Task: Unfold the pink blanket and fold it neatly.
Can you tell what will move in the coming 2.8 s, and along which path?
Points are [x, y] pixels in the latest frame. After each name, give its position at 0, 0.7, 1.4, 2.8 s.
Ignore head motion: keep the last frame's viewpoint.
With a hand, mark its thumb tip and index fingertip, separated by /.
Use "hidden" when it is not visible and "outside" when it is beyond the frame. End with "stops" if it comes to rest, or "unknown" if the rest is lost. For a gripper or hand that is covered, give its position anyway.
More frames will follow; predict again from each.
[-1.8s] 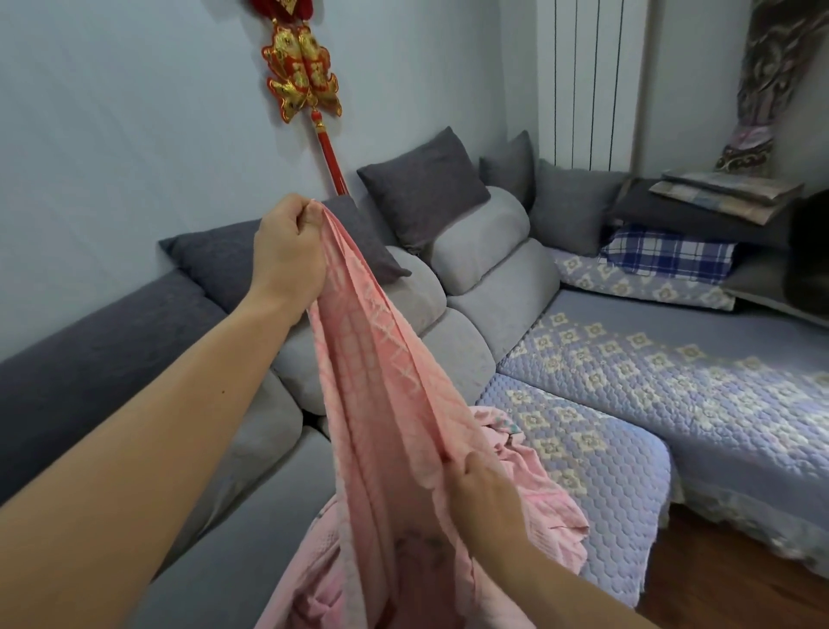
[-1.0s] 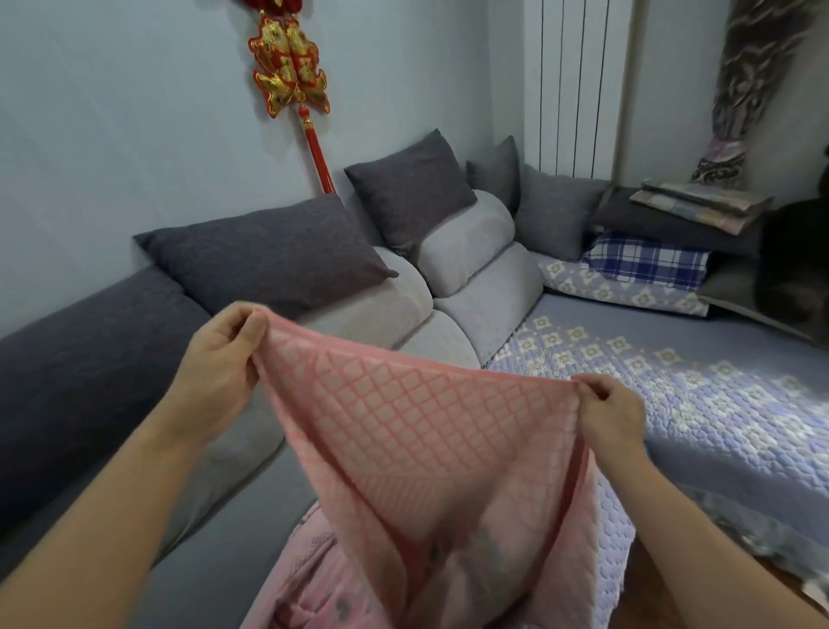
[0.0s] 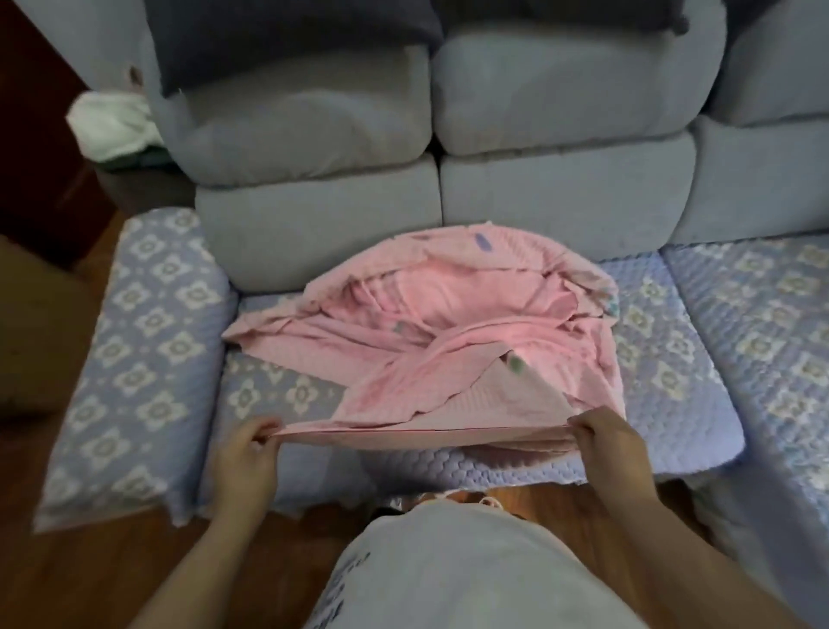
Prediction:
pink floral blanket: [453, 344] [478, 357] [574, 388] [605, 375]
left hand: [274, 437]/[280, 425] [309, 441]/[339, 428] [610, 385]/[565, 373] [687, 296]/[623, 300]
right hand: [580, 435]/[573, 430] [640, 408]/[631, 406] [583, 360]/[583, 364] [690, 369]/[679, 365]

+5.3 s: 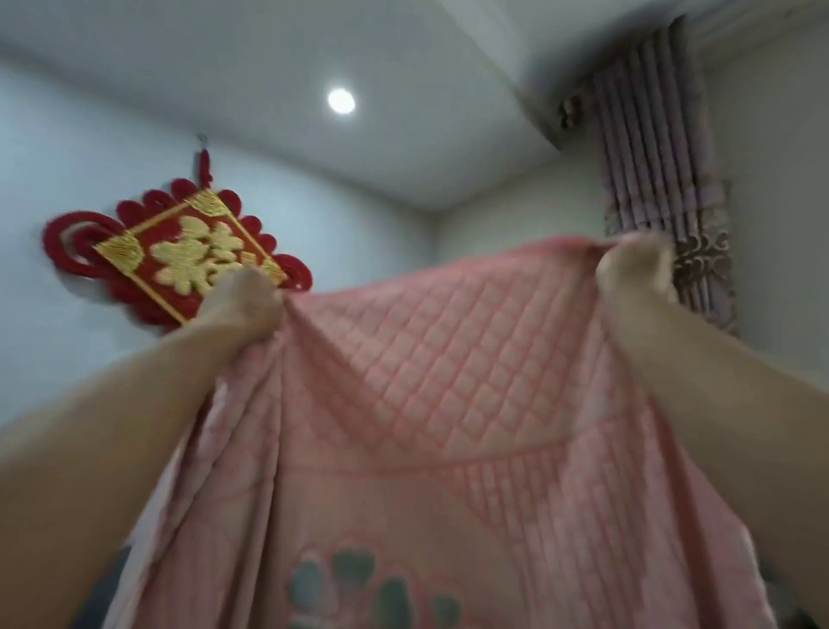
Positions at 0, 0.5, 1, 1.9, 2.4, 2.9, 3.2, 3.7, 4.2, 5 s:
pink floral blanket: [440, 480] [488, 597] outside outside outside outside outside outside outside outside

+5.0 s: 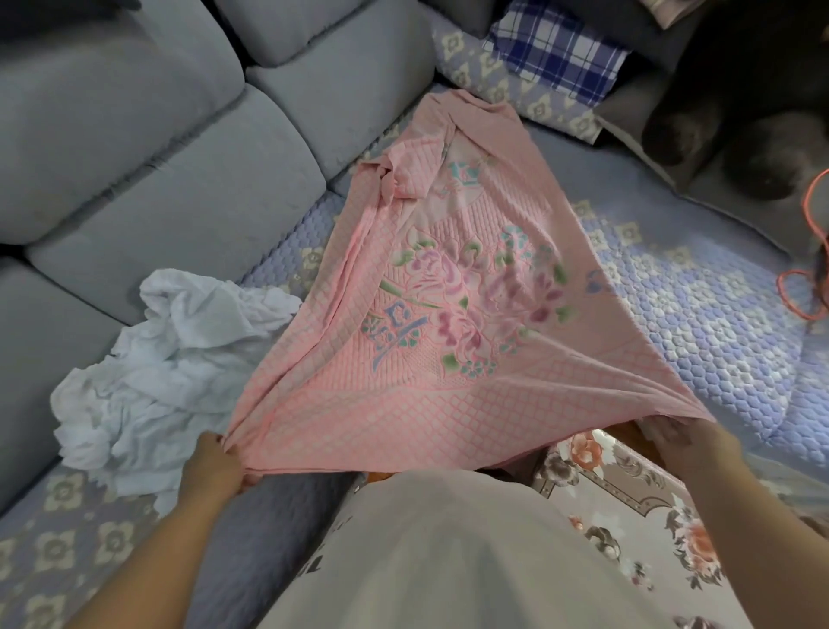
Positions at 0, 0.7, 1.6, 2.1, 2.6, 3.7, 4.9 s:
pink floral blanket: [453, 298] [463, 283] [658, 91] [709, 8] outside [726, 5] outside
left hand: [234, 450]/[236, 458] [379, 384]/[386, 392] [603, 75]/[603, 28] [603, 62]/[584, 85] outside outside outside
right hand: [692, 421]/[680, 427] [432, 423]/[433, 376] outside outside outside outside outside

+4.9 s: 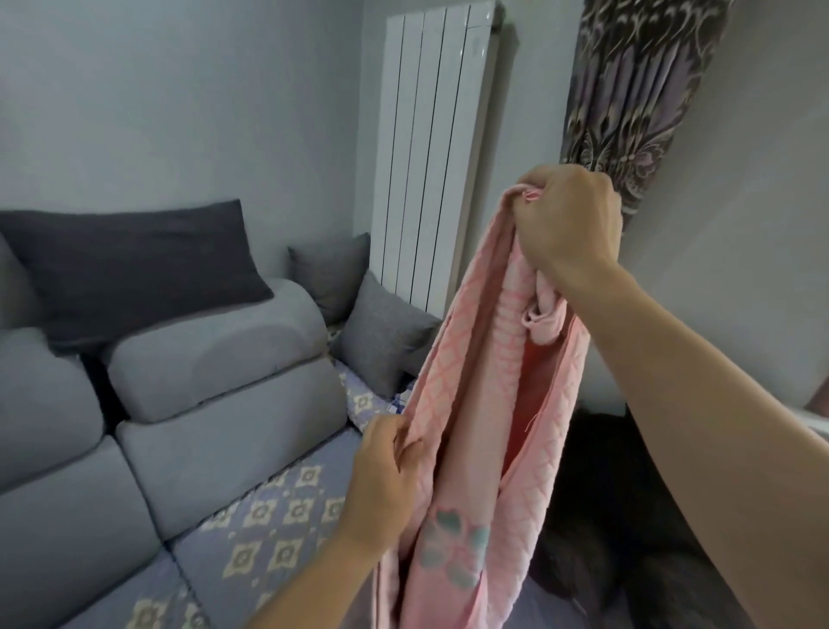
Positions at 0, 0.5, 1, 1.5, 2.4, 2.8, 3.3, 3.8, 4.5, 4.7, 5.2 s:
pink floral blanket: [479, 454] [405, 397] [345, 429] [313, 483] [335, 340] [327, 294] [309, 366] outside outside outside outside
left hand: [421, 438]/[416, 444] [246, 200]/[250, 198] [208, 345]/[207, 360] [337, 386]/[324, 398] [161, 167]/[120, 161] [130, 97]/[136, 88] [74, 278]/[84, 285] outside outside outside outside
right hand: [532, 190]/[512, 180] [581, 184]/[565, 177] [473, 271]/[471, 275] [325, 410]/[331, 417] [491, 153]/[502, 153] [491, 139]/[494, 147] [483, 261]/[493, 265] outside outside outside outside

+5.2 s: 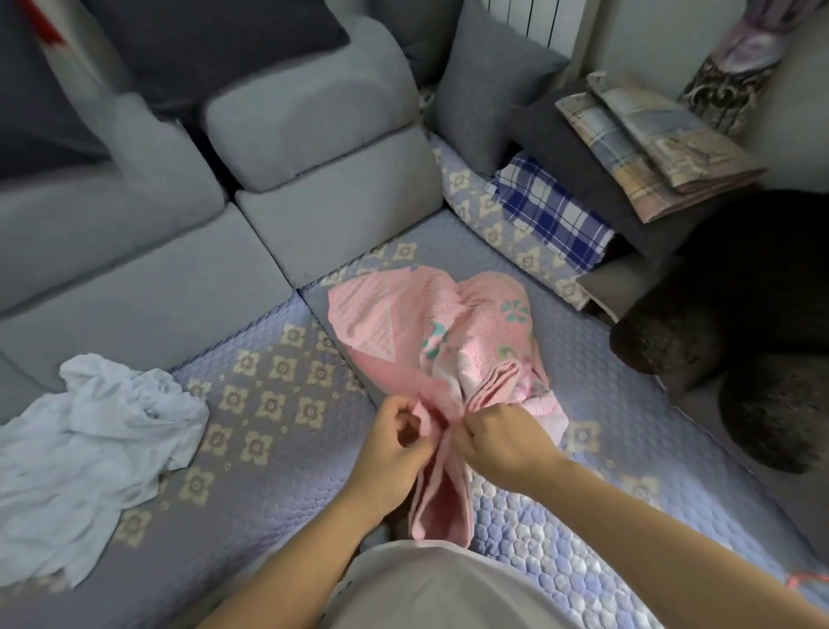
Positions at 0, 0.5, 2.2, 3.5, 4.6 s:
pink floral blanket: [447, 363] [449, 371] [436, 107] outside [423, 404]
left hand: [427, 439]/[426, 413] [419, 442]/[426, 435] outside outside [178, 469]/[196, 445]
right hand: [453, 417]/[487, 443] [422, 437]/[453, 452] outside outside [670, 430]/[657, 412]

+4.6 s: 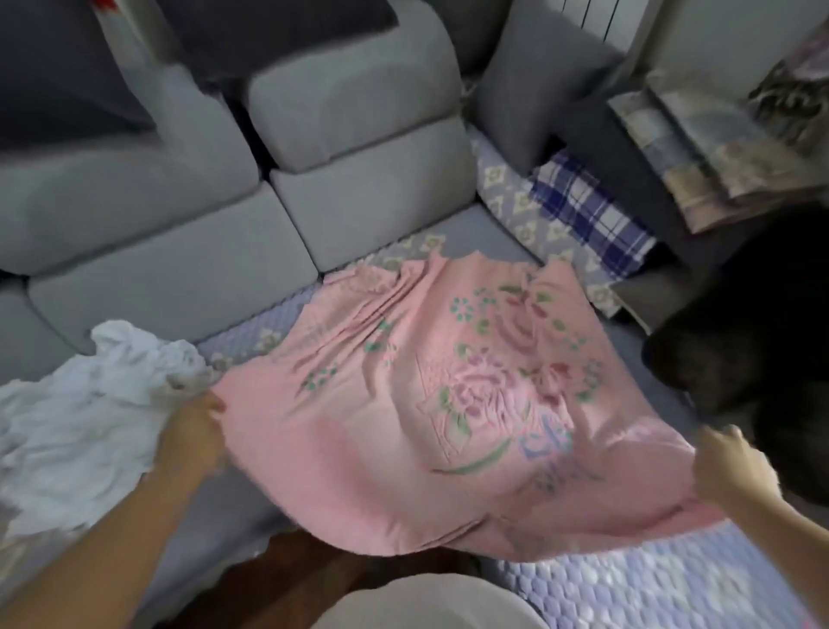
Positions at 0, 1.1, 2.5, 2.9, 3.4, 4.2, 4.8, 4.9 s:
pink floral blanket: [453, 402] [349, 352] [335, 364] [377, 411] [364, 422] [387, 331] [345, 316] [344, 317]
left hand: [207, 443]/[225, 422] [325, 416]/[339, 450] [355, 369]/[365, 394] [389, 345]/[389, 363] [408, 288]/[410, 324] [278, 30]/[242, 58] outside outside
right hand: [710, 454]/[695, 433] [330, 447]/[335, 427] [377, 459]/[384, 413] [383, 444]/[427, 415] [464, 400]/[477, 394] [587, 506]/[579, 487] [487, 464]/[483, 467] [489, 472]/[484, 472]

